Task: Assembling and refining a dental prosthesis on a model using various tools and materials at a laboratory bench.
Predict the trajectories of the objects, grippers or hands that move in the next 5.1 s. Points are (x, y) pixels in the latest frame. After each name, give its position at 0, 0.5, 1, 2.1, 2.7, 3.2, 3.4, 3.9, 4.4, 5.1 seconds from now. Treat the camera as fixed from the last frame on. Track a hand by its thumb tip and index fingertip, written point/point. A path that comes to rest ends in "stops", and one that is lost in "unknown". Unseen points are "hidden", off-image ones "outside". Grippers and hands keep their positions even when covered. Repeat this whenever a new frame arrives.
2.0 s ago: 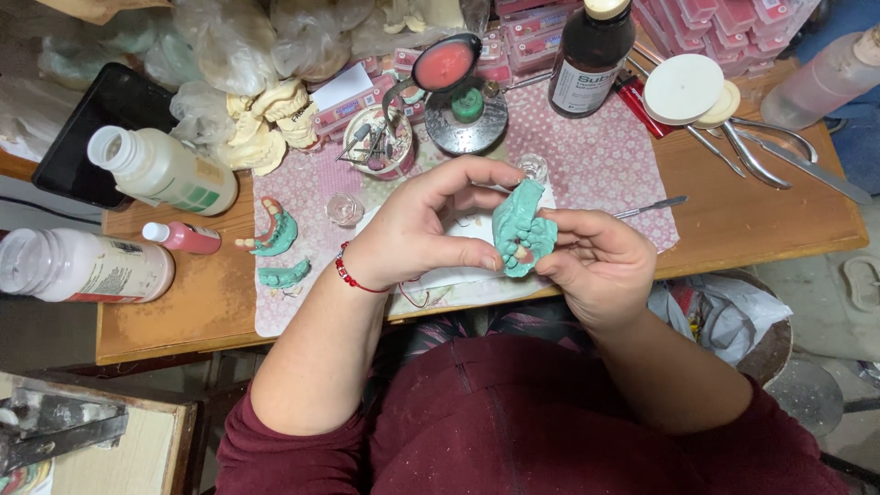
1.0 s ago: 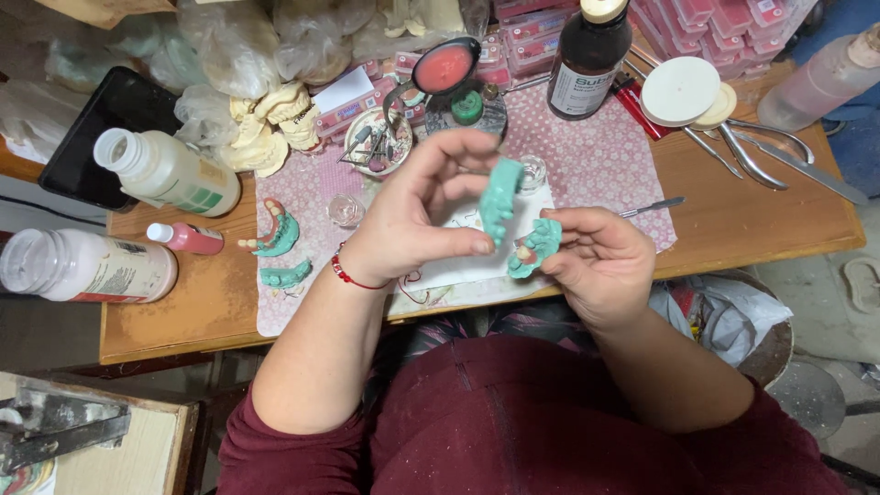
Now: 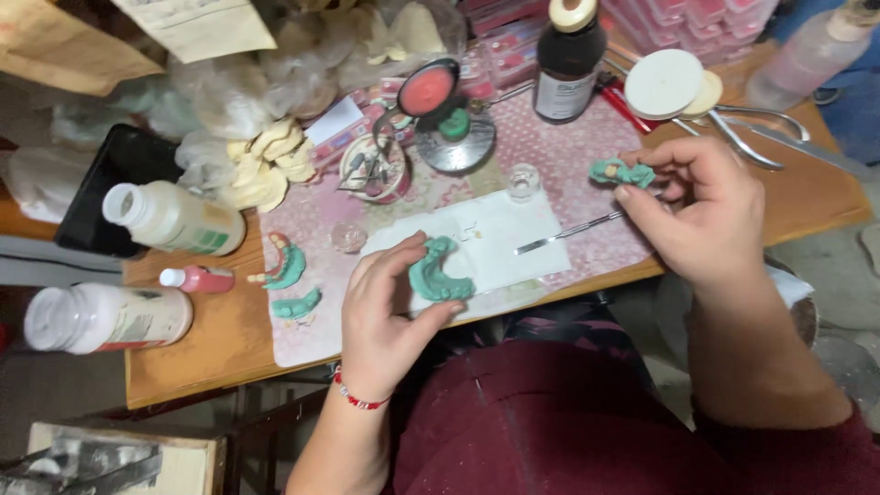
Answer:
green full-arch dental cast: (435, 275) (431, 271) (428, 275) (384, 294) (422, 274) (441, 255) (477, 239) (512, 203) (514, 198) (492, 199)
small green partial cast with false teeth: (622, 173) (594, 167) stops
thin double-ended metal spatula: (580, 228) (580, 228) (580, 228) (580, 228) (580, 228) (580, 228) (580, 228) (580, 228) (556, 251) (596, 232)
small clear glass dappen dish: (521, 182) (521, 182) (521, 182) (521, 182) (521, 182) (521, 182) (521, 182) (534, 159) stops
left hand: (462, 304)/(424, 252) (454, 300)/(413, 243) (455, 302)/(408, 246) (408, 325)/(350, 269) (453, 305)/(398, 247) (475, 291)/(423, 222) (504, 274)/(462, 199) (517, 236)/(494, 172) (519, 233)/(489, 181) (335, 261)/(300, 226)
right hand: (622, 185)/(645, 162) (605, 178)/(622, 154) (673, 166)/(693, 162) unknown

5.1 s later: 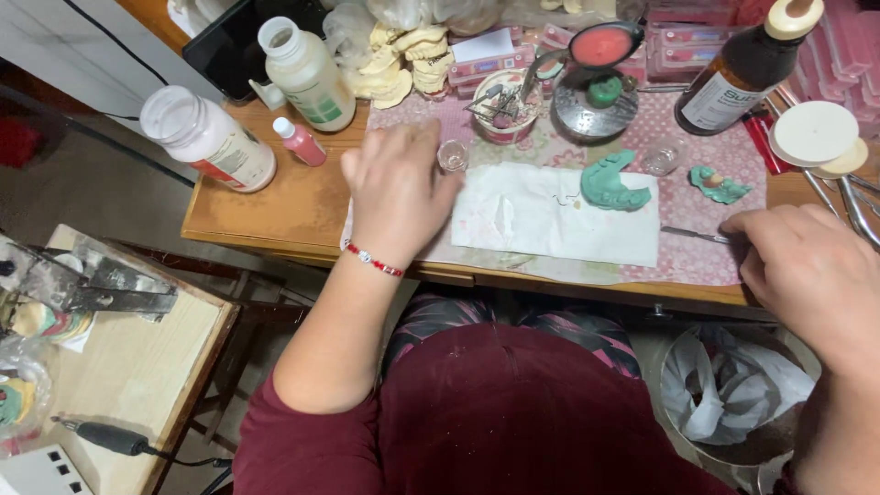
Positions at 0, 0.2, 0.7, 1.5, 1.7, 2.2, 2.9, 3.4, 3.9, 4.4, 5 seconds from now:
thin double-ended metal spatula: (722, 239) (725, 250) (781, 336) outside outside outside hidden hidden hidden hidden hidden
small glass dappen dish with pink residue: (452, 157) (451, 160) (632, 284) outside outside (866, 385) (820, 385) (819, 389) (856, 405) outside outside
left hand: (452, 174)/(436, 128) (461, 177)/(449, 146) (651, 287)/(659, 270) outside outside outside (857, 423)/(868, 391) (856, 428)/(862, 395) outside outside outside
right hand: (765, 251)/(736, 228) (759, 265)/(735, 235) (765, 328)/(772, 305) outside outside outside (848, 420)/(839, 419) (845, 417)/(848, 425) outside outside outside

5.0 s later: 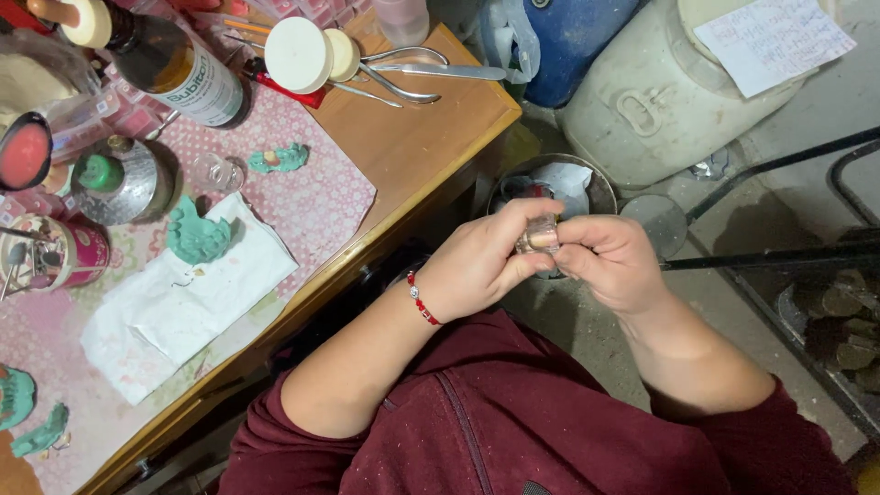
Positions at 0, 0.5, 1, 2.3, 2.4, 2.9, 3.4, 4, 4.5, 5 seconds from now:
small glass dappen dish with pink residue: (539, 235) (540, 231) (543, 234) (545, 238) (545, 235) (549, 232) (554, 234) (552, 229) (554, 229) (562, 233)
left hand: (556, 258)/(558, 201) (556, 252)/(556, 190) (560, 252)/(562, 196) (562, 260)/(566, 199) (560, 259)/(565, 201) (553, 249)/(563, 201) (561, 252)/(568, 200) (554, 246)/(565, 205) (541, 229)/(569, 212) (563, 245)/(581, 205)
right hand: (550, 251)/(544, 243) (555, 239)/(548, 225) (567, 241)/(563, 231) (565, 252)/(548, 238) (560, 253)/(546, 239) (560, 252)/(552, 236) (569, 247)/(563, 235) (566, 243)/(574, 242) (578, 258)/(594, 236) (563, 258)/(577, 252)

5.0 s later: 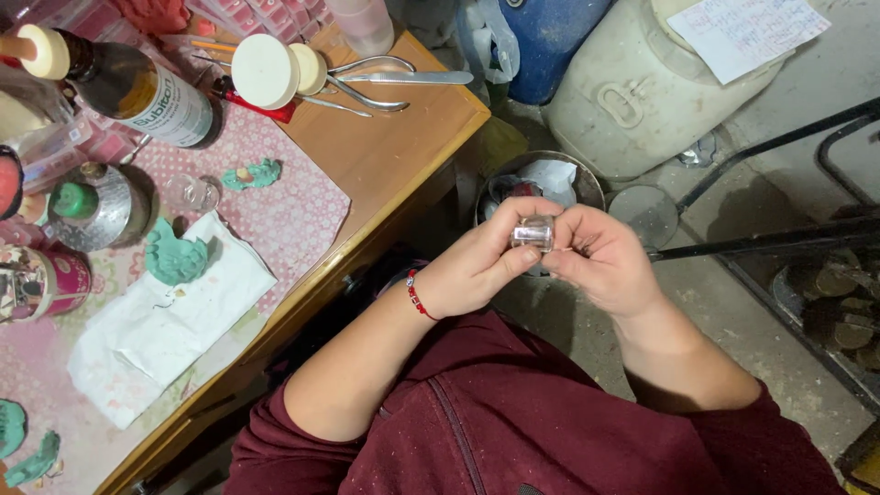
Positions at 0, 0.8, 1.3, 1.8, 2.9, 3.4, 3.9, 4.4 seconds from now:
thin double-ended metal spatula: hidden hidden hidden hidden hidden (271, 268) (231, 273) hidden
small glass dappen dish with pink residue: (533, 232) (513, 228) (502, 233) (502, 227) (313, 380) (167, 336) stops
left hand: (535, 244)/(551, 204) (488, 213)/(529, 213) (516, 256)/(513, 210) (506, 250)/(503, 204) (325, 429)/(293, 377) (183, 352)/(114, 351) (181, 353)/(105, 351) (135, 453)/(142, 468)
right hand: (539, 257)/(553, 250) (531, 261)/(528, 232) (525, 241)/(513, 232) (529, 239)/(530, 235) (554, 215)/(581, 231) (260, 280)/(248, 280) (214, 281)/(202, 286) (194, 425)/(192, 407)

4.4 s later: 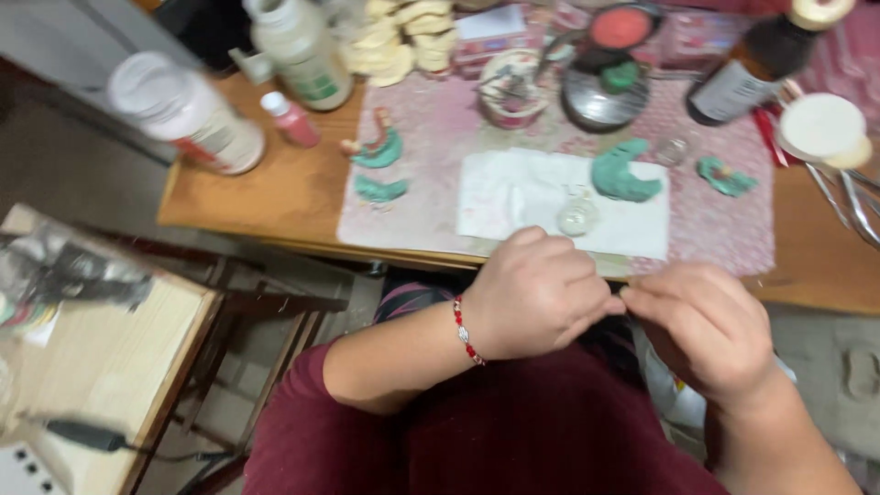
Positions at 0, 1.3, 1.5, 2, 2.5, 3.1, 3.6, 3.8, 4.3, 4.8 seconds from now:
green cast with pink partial denture: (375, 143) (375, 143) (375, 143) (376, 144) (353, 167) (382, 236) (395, 252) (404, 254) (412, 260) (416, 244)
left hand: (626, 300)/(578, 303) (308, 167)/(301, 174) (314, 178)/(298, 189) (321, 174)/(295, 139) (312, 185)/(311, 149) (318, 231)/(307, 183) (331, 242)/(329, 194) (340, 248)/(332, 199) (347, 252)/(339, 205) (366, 294)/(347, 198)
right hand: (633, 314)/(631, 298) (399, 165)/(387, 77) (376, 173)/(361, 69) (369, 175)/(347, 84) (320, 173)/(304, 110) (362, 283)/(369, 197) (387, 285)/(395, 248) (389, 277)/(404, 268) (408, 289)/(414, 287) (426, 288)/(424, 174)

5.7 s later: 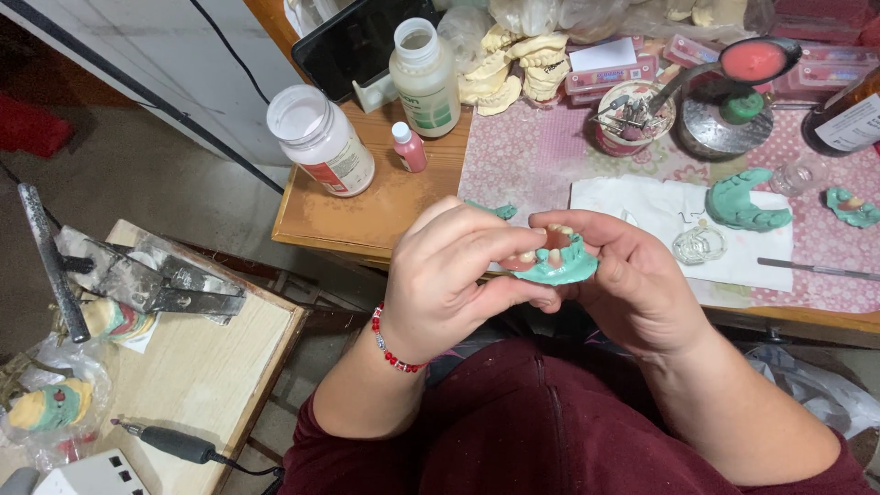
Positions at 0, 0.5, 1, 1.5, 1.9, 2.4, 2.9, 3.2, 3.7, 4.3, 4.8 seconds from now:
green cast with pink partial denture: (553, 257) (552, 260) (561, 268) (556, 288) (559, 291) stops
left hand: (560, 302)/(540, 241) (560, 299)/(546, 251) (545, 284)/(548, 254) (550, 304)/(553, 272) (554, 299)/(559, 263) (558, 295)/(548, 267) (552, 293)/(552, 266) (551, 296)/(549, 267) (539, 281)/(545, 271) stops
right hand: (601, 268)/(539, 222) (593, 259)/(533, 223) (594, 285)/(571, 219) (559, 325)/(585, 248) (576, 303)/(577, 263) (574, 305)/(573, 264) (572, 303)/(571, 262) (572, 305)/(571, 264) (568, 302)/(565, 265) stops

